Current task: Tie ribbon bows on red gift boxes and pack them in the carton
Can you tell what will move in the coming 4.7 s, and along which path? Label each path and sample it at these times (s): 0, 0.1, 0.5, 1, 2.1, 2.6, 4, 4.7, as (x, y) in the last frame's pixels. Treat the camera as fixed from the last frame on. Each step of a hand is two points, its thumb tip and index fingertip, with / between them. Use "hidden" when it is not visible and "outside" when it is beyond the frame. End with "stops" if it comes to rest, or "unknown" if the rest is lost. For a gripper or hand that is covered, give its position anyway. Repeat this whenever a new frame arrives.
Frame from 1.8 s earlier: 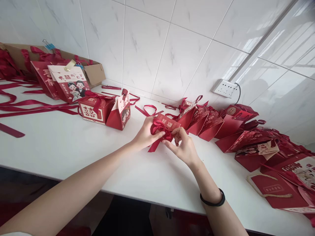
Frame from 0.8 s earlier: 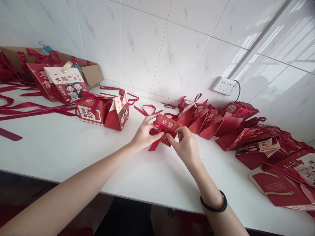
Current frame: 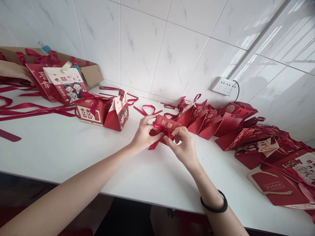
left hand: (162, 133)/(160, 132) (162, 132)/(160, 132) (161, 132)/(159, 133) (162, 133)/(161, 133) (163, 134)/(159, 134) (164, 135)/(160, 136) (162, 129)/(156, 118) (155, 123)/(154, 128)
right hand: (166, 136)/(172, 139) (165, 136)/(171, 138) (171, 138)/(175, 138) (170, 137)/(173, 136) (175, 134)/(173, 130) (179, 131)/(180, 132) (172, 130)/(172, 133) (176, 126)/(175, 134)

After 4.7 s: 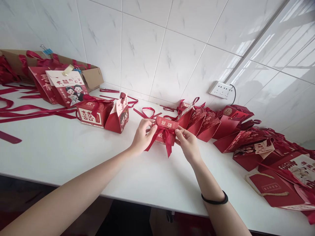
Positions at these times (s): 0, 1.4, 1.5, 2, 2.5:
left hand: (155, 125)/(154, 130) (163, 129)/(156, 119) (164, 131)/(156, 121) stops
right hand: (176, 128)/(174, 136) (173, 130)/(173, 134) (170, 140)/(170, 149) (171, 141)/(175, 153) (166, 156)/(172, 165)

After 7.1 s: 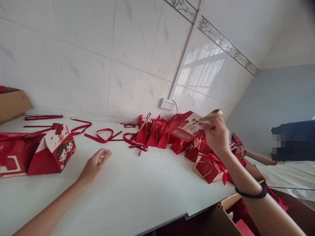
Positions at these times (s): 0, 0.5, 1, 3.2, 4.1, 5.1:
tall red gift bag with couple card and gold strap: (186, 127) (126, 170) (127, 168) (124, 184) (122, 185) (110, 209)
left hand: (112, 151)/(111, 156) (124, 153)/(126, 144) (135, 150)/(134, 151) (125, 150)/(125, 152) (124, 151)/(127, 147) unknown
right hand: (203, 125)/(201, 123) (137, 147)/(136, 145) (137, 137)/(141, 135) (134, 142)/(127, 152) (129, 150)/(129, 150) (121, 169)/(113, 175)

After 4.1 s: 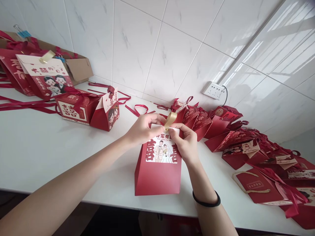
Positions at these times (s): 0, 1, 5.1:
tall red gift bag with couple card and gold strap: (159, 161) (148, 179) outside
right hand: (169, 129)/(168, 129) (163, 146)/(151, 148) outside

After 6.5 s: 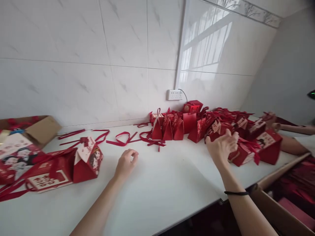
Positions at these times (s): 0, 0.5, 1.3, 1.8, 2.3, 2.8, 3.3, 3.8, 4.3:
red gift box with rope handle and bow: (242, 154) (228, 154) (131, 154) (136, 158) (141, 159) (139, 156) stops
left hand: (135, 154)/(137, 157) (137, 155)/(138, 158) (119, 145)/(124, 145) (136, 155)/(129, 145) (139, 157)/(137, 145) (133, 150)/(130, 146) (136, 151)/(133, 154) (133, 148)/(132, 155) (132, 147)/(132, 154)
right hand: (206, 137)/(222, 130) (222, 144)/(233, 141) (130, 165)/(135, 145) (147, 141)/(150, 149) (150, 148)/(156, 156) (150, 147)/(155, 157) (150, 148)/(156, 155) (149, 145)/(155, 156) (150, 144)/(156, 153)

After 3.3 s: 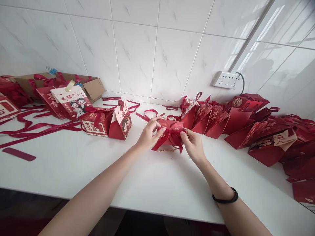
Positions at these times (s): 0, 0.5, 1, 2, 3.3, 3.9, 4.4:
red gift box with rope handle and bow: (169, 135) (169, 133) (168, 133) (168, 139) (164, 131) (128, 126) (128, 126)
left hand: (164, 128)/(160, 130) (162, 125)/(159, 131) (161, 124)/(159, 130) (162, 121)/(166, 126) (164, 132)/(166, 132) (157, 130)/(161, 126) (164, 136)/(170, 137)
right hand: (181, 131)/(184, 140) (181, 128)/(183, 141) (181, 127)/(184, 139) (170, 144)/(177, 120) (159, 144)/(167, 127) unknown

